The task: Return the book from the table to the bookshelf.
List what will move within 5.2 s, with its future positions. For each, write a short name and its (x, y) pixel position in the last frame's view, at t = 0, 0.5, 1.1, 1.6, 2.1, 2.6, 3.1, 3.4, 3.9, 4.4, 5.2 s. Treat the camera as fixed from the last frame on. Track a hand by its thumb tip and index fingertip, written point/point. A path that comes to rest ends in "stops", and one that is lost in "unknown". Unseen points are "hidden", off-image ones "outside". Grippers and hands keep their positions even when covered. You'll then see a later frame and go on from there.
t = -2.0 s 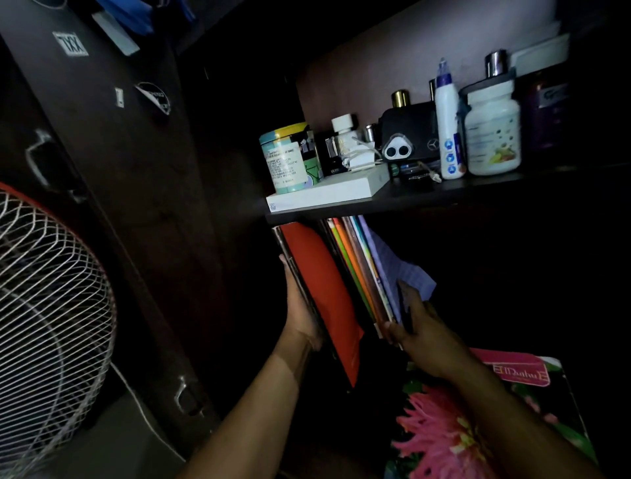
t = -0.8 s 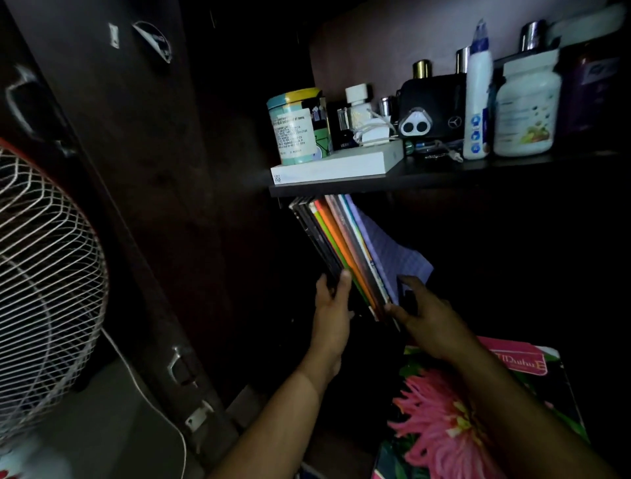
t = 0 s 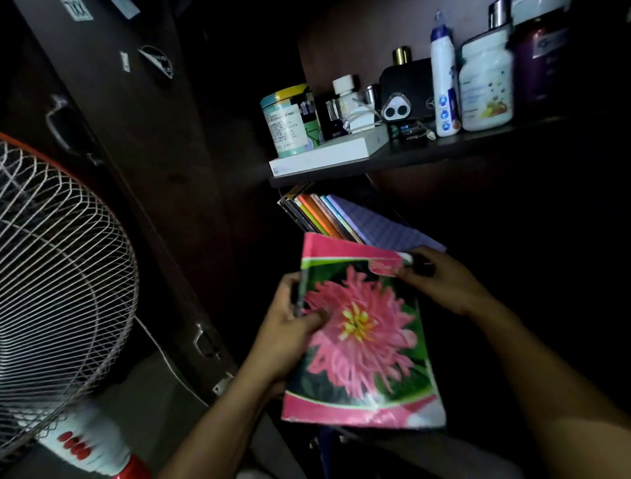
pink flower notebook: (359, 331) (281, 283) (297, 288) (330, 274) (342, 278) (340, 266) (336, 236) (327, 238) (342, 241) (349, 241) (328, 235)
row of thin notebooks with lavender cover: (350, 222) (353, 240) (361, 230) (388, 219) (384, 216) (381, 221) (370, 228) (366, 234) (354, 234) (358, 233) (343, 231)
left hand: (330, 312)/(320, 283) (288, 309)/(277, 296) (308, 300)/(283, 297) (335, 295)/(316, 286) (350, 305)/(320, 295) (345, 277)/(310, 265) (353, 230)/(317, 225) (361, 232)/(312, 231) (344, 226)/(320, 216) (345, 215)/(325, 209) (337, 226)/(310, 226)
right hand: (390, 275)/(398, 263) (361, 286)/(399, 242) (385, 264)/(409, 217) (392, 263)/(412, 222) (388, 263)/(411, 232) (390, 262)/(410, 238) (381, 269)/(405, 240) (374, 274)/(412, 245) (381, 276)/(396, 239) (377, 281)/(395, 240) (363, 278)/(376, 247)

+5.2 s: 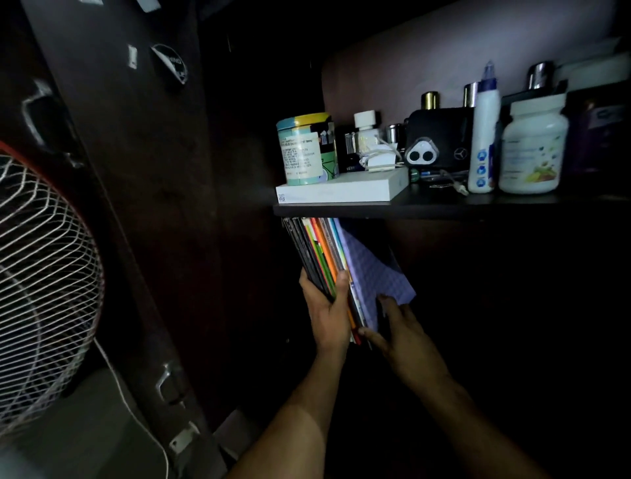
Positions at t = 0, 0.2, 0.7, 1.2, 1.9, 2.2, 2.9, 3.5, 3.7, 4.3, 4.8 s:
row of thin notebooks with lavender cover: (347, 275) (408, 308) stops
left hand: (341, 268)/(309, 261) (355, 290)/(304, 283) outside unknown
right hand: (361, 326)/(378, 292) (368, 353)/(391, 307) outside unknown

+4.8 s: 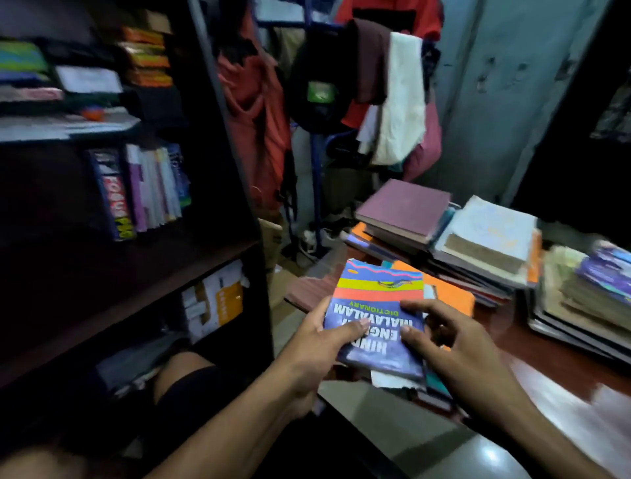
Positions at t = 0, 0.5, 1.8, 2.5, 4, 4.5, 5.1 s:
Hindi English Malayalam dictionary: (378, 318) (116, 246) (125, 250) (159, 193) (133, 206) (147, 221) (134, 220)
left hand: (369, 327)/(367, 313) (118, 256)/(117, 244) (114, 262)/(116, 252) (149, 172)/(160, 176) (127, 219)/(104, 211) (140, 217)/(99, 207) (140, 217)/(94, 205)
right hand: (397, 332)/(396, 311) (147, 264)/(140, 254) (168, 286)/(139, 266) (176, 222)/(192, 194) (173, 225)/(171, 205) (167, 228)/(162, 204) (173, 164)/(169, 175)

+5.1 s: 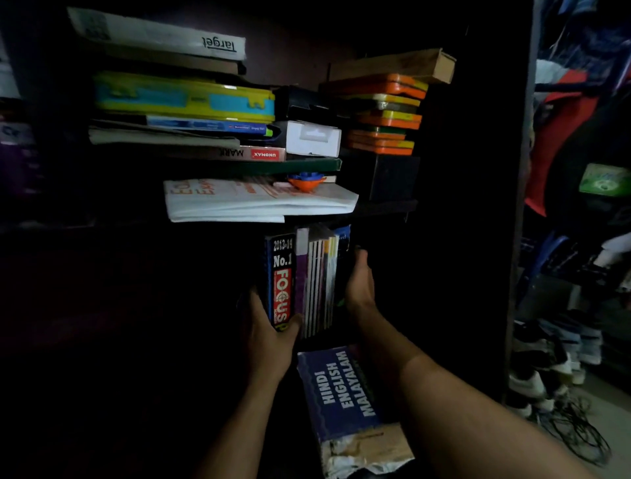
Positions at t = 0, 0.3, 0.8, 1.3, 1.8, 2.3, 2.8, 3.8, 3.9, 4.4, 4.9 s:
Hindi English Malayalam dictionary: (353, 407) (353, 407) (353, 407) (353, 407) (373, 422) (356, 363) (363, 275) (345, 264) (345, 266) (357, 266) (357, 266)
row of books with Focus PSC guide: (306, 281) (294, 284) (271, 288) (269, 290) (269, 292) (268, 290) (269, 291) (286, 285) (291, 283) (307, 280) (304, 273)
left hand: (298, 316)/(249, 287) (284, 322)/(231, 294) (275, 308)/(208, 280) (277, 296)/(207, 279) (287, 305)/(209, 288) (288, 308)/(216, 288) (282, 302)/(211, 285) (283, 304)/(225, 283) (282, 305)/(229, 279) (290, 316)/(257, 283) (299, 313)/(254, 289)
right hand: (355, 249)/(337, 257) (328, 257)/(318, 264) (322, 247)/(309, 248) (341, 284)/(338, 265) (407, 470)/(379, 367) (384, 387)/(381, 337) (350, 301)/(372, 296) (332, 299)/(348, 284) (339, 306)/(350, 294) (299, 336)/(340, 279) (291, 314)/(337, 283)

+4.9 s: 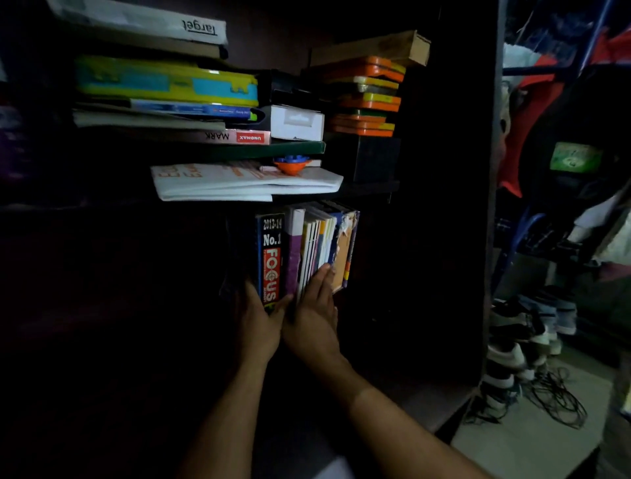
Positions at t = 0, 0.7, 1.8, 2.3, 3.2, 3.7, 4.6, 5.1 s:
orange notebook with pale label: hidden outside outside outside (171, 478) (335, 348) (364, 324) (388, 294)
orange notebook with colourful stickers: hidden hidden hidden hidden outside (288, 429) stops
plain orange notebook: hidden hidden hidden hidden outside hidden hidden (216, 388)
left hand: (291, 296)/(245, 275) (365, 443)/(359, 393) unknown
right hand: (283, 296)/(327, 265) (368, 446)/(395, 373) unknown

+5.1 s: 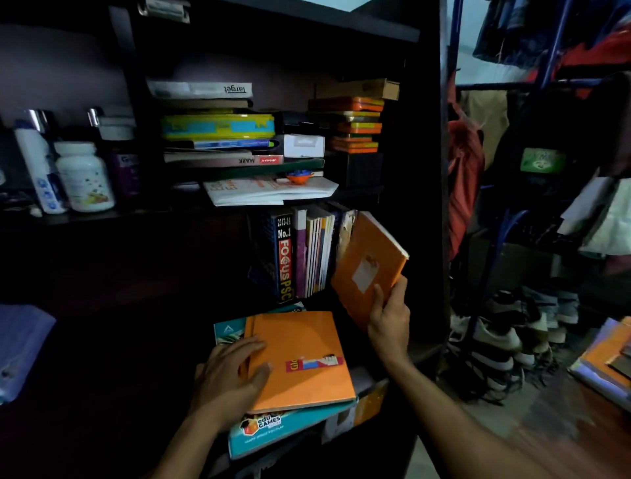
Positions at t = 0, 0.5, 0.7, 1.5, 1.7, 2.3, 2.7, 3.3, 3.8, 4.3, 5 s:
orange notebook with pale label: (369, 271) (353, 267) (351, 264) (331, 250) (331, 252) (320, 250) stops
orange notebook with colourful stickers: (298, 360) (298, 360) (298, 360) (298, 360) (298, 360) (298, 360) (298, 360) (286, 366) (388, 249) (368, 255) (340, 255)
left hand: (270, 356)/(264, 333) (269, 355)/(269, 343) (281, 287)/(263, 264) (279, 269)/(252, 235) (279, 271)/(253, 241) (287, 266)/(254, 239) (282, 262)/(254, 241) (285, 275)/(278, 290) (262, 263)/(241, 247) (278, 269)/(250, 239) (280, 262)/(253, 230)
right hand: (378, 283)/(386, 277) (362, 297)/(368, 266) (362, 296)/(366, 261) (328, 271)/(332, 259) (338, 275)/(338, 271) (319, 299)/(321, 258) (318, 294)/(317, 260) (331, 340)/(306, 325) (392, 287)/(393, 282) (378, 292)/(381, 278) (356, 286)/(355, 282)

